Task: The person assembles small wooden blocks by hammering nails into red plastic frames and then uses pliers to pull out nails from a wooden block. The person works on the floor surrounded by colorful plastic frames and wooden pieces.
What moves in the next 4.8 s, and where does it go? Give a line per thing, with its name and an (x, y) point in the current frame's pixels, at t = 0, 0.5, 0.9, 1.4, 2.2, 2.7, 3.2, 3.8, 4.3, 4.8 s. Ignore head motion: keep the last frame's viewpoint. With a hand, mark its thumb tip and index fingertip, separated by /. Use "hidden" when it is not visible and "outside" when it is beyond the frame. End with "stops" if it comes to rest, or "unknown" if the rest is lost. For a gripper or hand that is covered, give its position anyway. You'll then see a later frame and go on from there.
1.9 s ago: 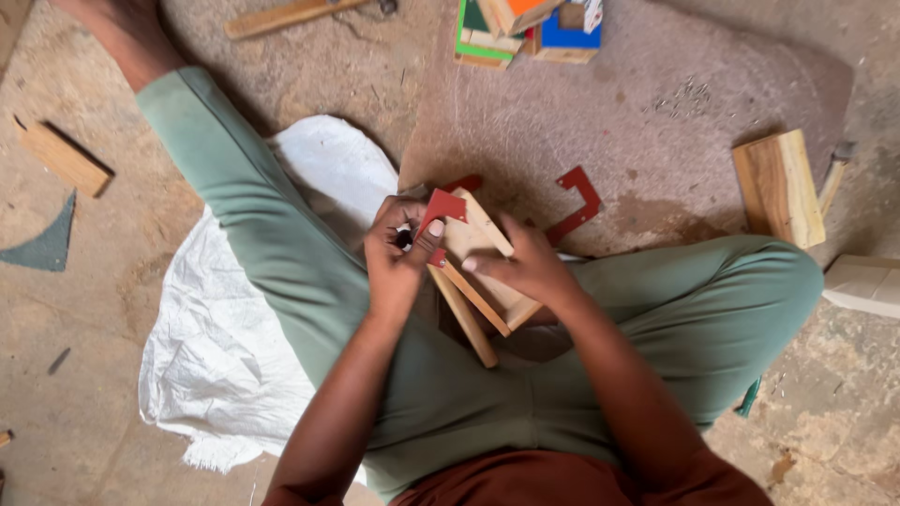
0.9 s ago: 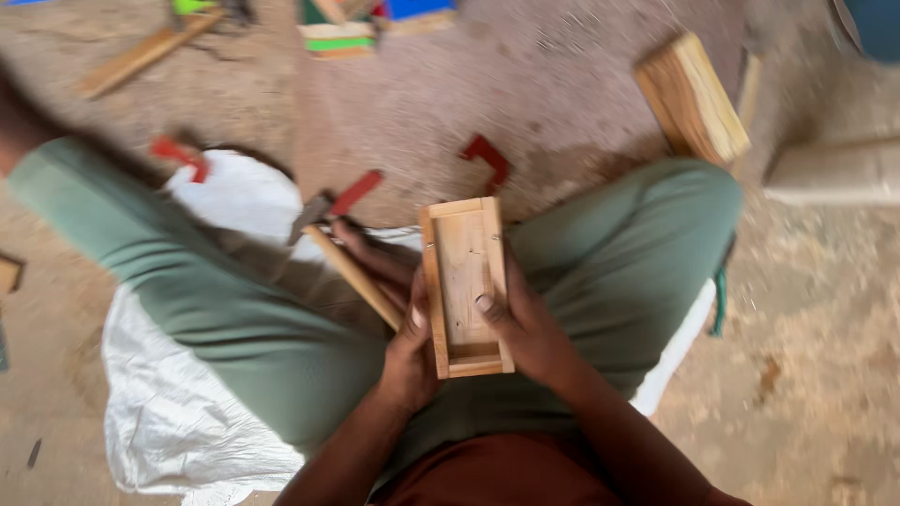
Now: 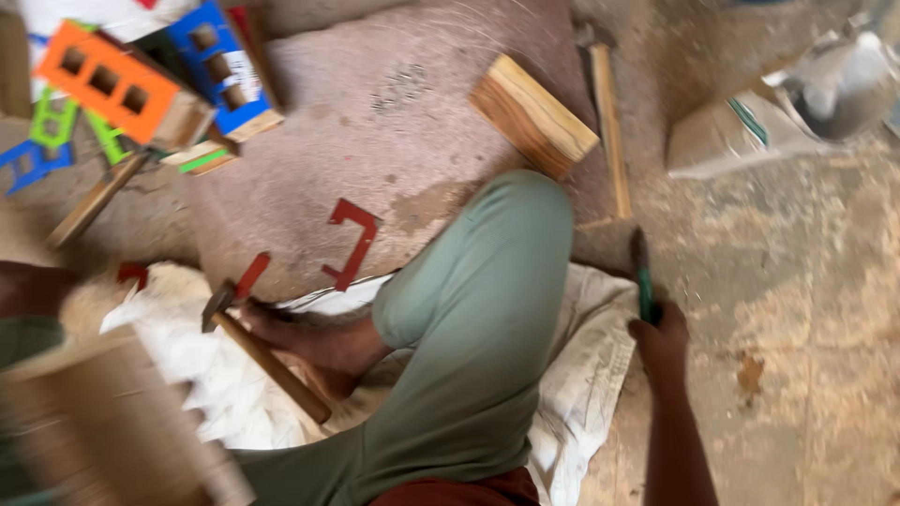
open wooden box: (112, 429) outside outside outside outside outside (190, 204) (337, 247) (226, 357) (132, 338)
green-handled pliers: (643, 281) (588, 295) (232, 336) (159, 387) (148, 400) (105, 398) (126, 370) (271, 367) (226, 395) (199, 376)
left hand: (270, 387)/(278, 360) (48, 443)/(51, 296) outside outside outside outside outside/(68, 244) outside/(118, 400) outside/(130, 220) outside/(130, 194)
right hand: (638, 323)/(647, 307) (588, 318)/(589, 275) (321, 379)/(296, 300) (285, 427)/(261, 359) (292, 461)/(274, 357) (247, 433)/(246, 393) (370, 353)/(334, 298) (427, 365)/(408, 285) (388, 425)/(356, 333) (333, 389)/(333, 322)

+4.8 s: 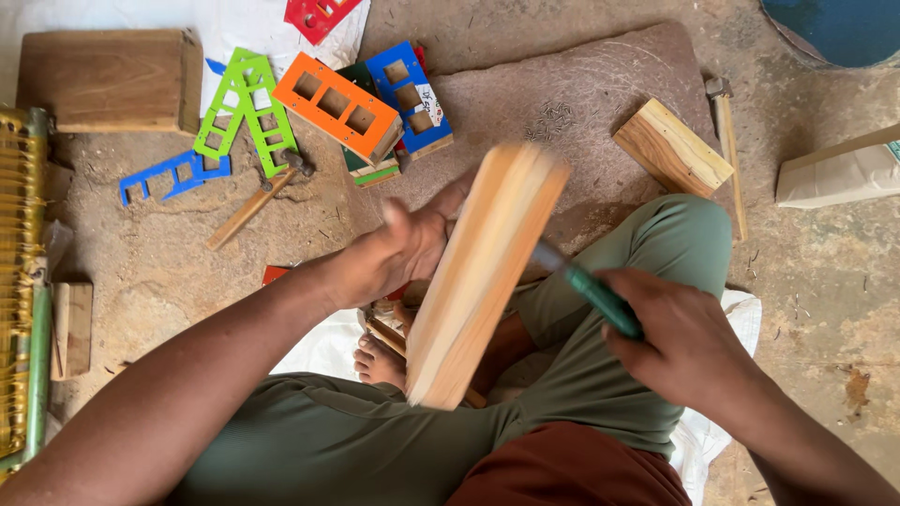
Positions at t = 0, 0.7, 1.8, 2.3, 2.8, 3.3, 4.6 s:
open wooden box: (481, 274) (456, 301) (519, 360) (501, 196) (514, 180) (540, 195) (544, 215)
green-handled pliers: (584, 285) (549, 308) (589, 326) (623, 302) (587, 324) (528, 311) (533, 316)
left hand: (390, 211)/(486, 169) (476, 275)/(492, 220) (468, 341)/(509, 312) (445, 257)/(487, 201) (455, 241)/(486, 160) (477, 265)/(512, 174) (455, 272)/(507, 185)
right hand: (607, 329)/(596, 279) (595, 361)/(581, 301) (679, 341)/(646, 284) (643, 377)/(606, 335) (593, 396)/(562, 331) (565, 397)/(496, 324) (575, 397)/(496, 359)

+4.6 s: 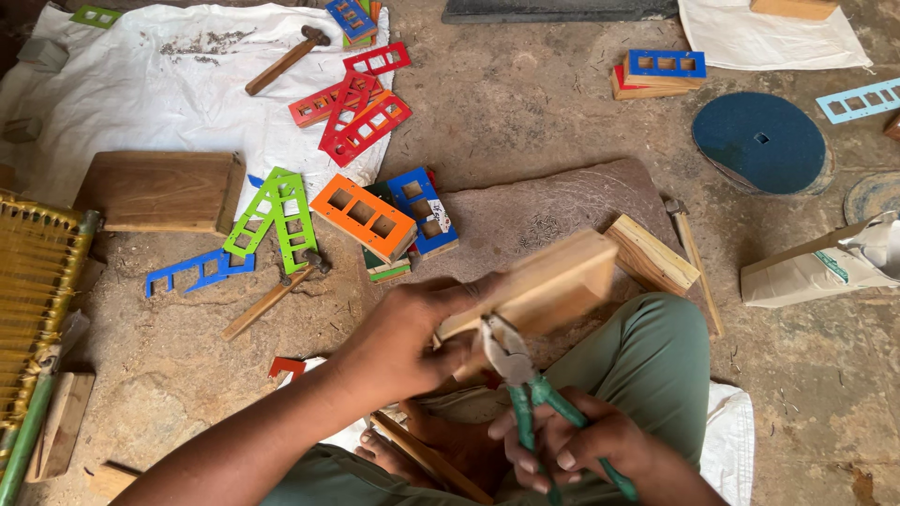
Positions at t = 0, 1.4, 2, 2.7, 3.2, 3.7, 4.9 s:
open wooden box: (532, 295) (529, 253) (541, 247) (543, 253) (545, 262) (555, 262) (583, 199)
green-handled pliers: (527, 387) (526, 389) (529, 386) (528, 386) (526, 380) (525, 371) (607, 308)
left hand: (459, 344)/(501, 271) (461, 301)/(472, 229) (447, 314)/(471, 227) (460, 319)/(473, 230) (467, 324)/(477, 228) (459, 324)/(467, 238) (392, 418)/(379, 404)
right hand: (569, 463)/(495, 429) (566, 465)/(495, 414) (569, 460)/(498, 419) (571, 456)/(503, 423) (564, 450)/(506, 420) (551, 429)/(516, 416) (600, 360)/(583, 326)

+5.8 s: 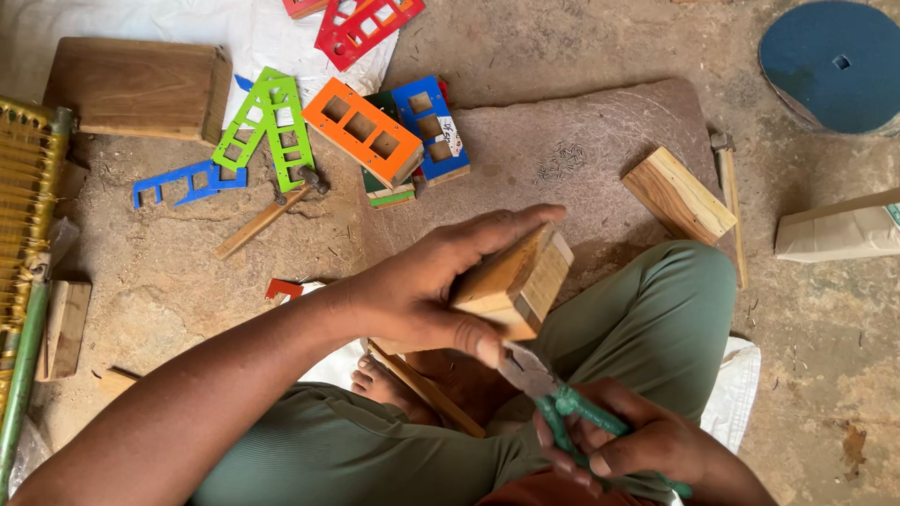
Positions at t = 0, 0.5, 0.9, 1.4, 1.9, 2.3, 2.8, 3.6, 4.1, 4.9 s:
open wooden box: (513, 281) (447, 293) (492, 350) (571, 493) (605, 466) (639, 329) (578, 178) (568, 197) (579, 235) (447, 312)
green-handled pliers: (554, 398) (550, 370) (601, 321) (564, 329) (565, 346) (621, 247) (543, 343) (548, 348) (554, 350) (540, 370)
left hand: (498, 375)/(556, 209) (505, 301)/(511, 192) (471, 237)/(476, 320) (518, 409)/(512, 383) (519, 454)/(575, 382) (563, 376)/(570, 278) (471, 241)/(530, 236) (457, 250)/(522, 230) (468, 280)/(519, 223) (358, 197)/(452, 155)
right hand: (602, 468)/(543, 430) (564, 426)/(551, 395) (626, 356)/(620, 302) (561, 388)/(543, 356) (560, 336)/(553, 332) (603, 312)/(580, 282) (582, 433)/(520, 348) (587, 436)/(521, 368) (584, 427)/(533, 384) (559, 415)/(546, 389)

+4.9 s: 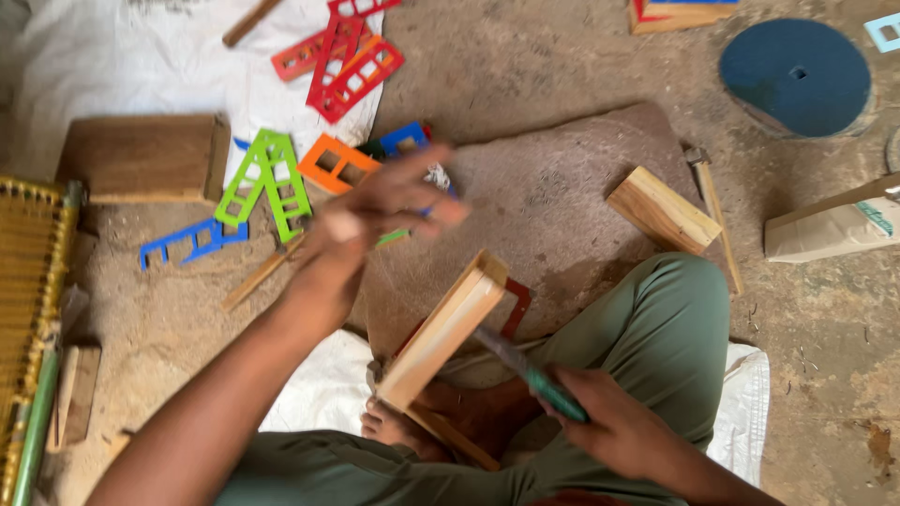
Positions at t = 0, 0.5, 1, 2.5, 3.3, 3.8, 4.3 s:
open wooden box: (443, 330) (586, 273) (468, 309) (451, 361) (358, 328) (305, 360) (318, 340)
green-handled pliers: (537, 379) (590, 366) (564, 358) (534, 376) (510, 335) (497, 322) (436, 269)
left hand: (345, 233)/(431, 184) (401, 241)/(449, 326) (419, 237)/(489, 226) (480, 286)/(495, 275) (407, 262)/(389, 258) (358, 315)/(339, 285) (362, 316)/(343, 295)
right hand: (559, 423)/(544, 398) (592, 394)/(574, 359) (587, 404)/(562, 369) (568, 427)/(551, 387) (540, 365)/(526, 360) (528, 356)/(504, 339) (465, 289)/(458, 281)

